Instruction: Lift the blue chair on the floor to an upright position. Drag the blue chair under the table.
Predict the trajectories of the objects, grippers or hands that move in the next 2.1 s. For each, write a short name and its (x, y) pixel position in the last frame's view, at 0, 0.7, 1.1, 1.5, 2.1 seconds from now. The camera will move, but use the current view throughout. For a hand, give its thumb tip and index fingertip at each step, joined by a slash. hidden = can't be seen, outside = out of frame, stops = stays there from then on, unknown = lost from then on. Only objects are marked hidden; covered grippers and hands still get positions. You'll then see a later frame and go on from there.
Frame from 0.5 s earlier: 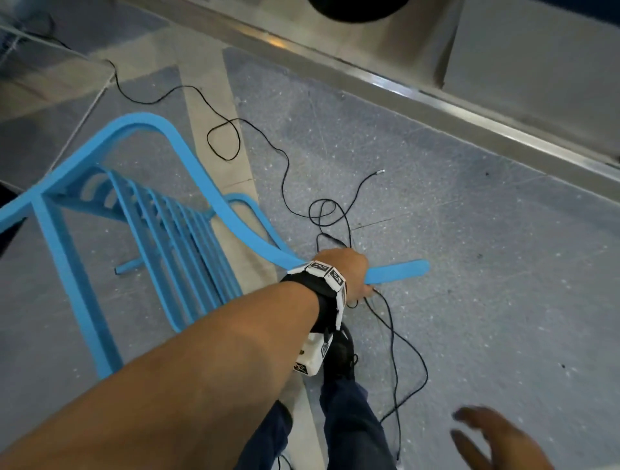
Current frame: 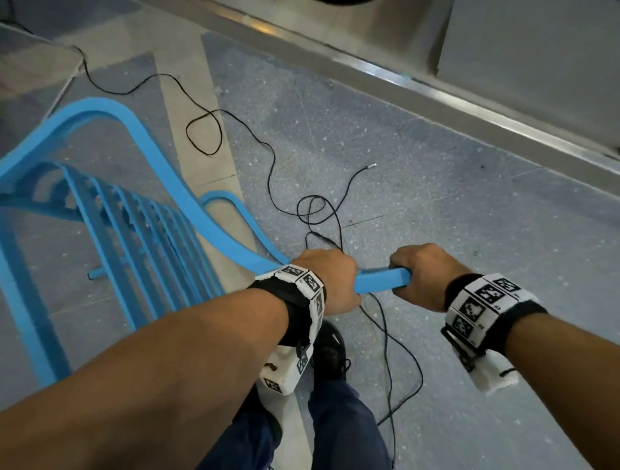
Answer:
blue slatted chair: (155, 247) outside hidden hidden hidden
left hand: (357, 294)/(349, 286) outside unknown
right hand: (395, 288)/(399, 283) outside/(10, 394) outside unknown

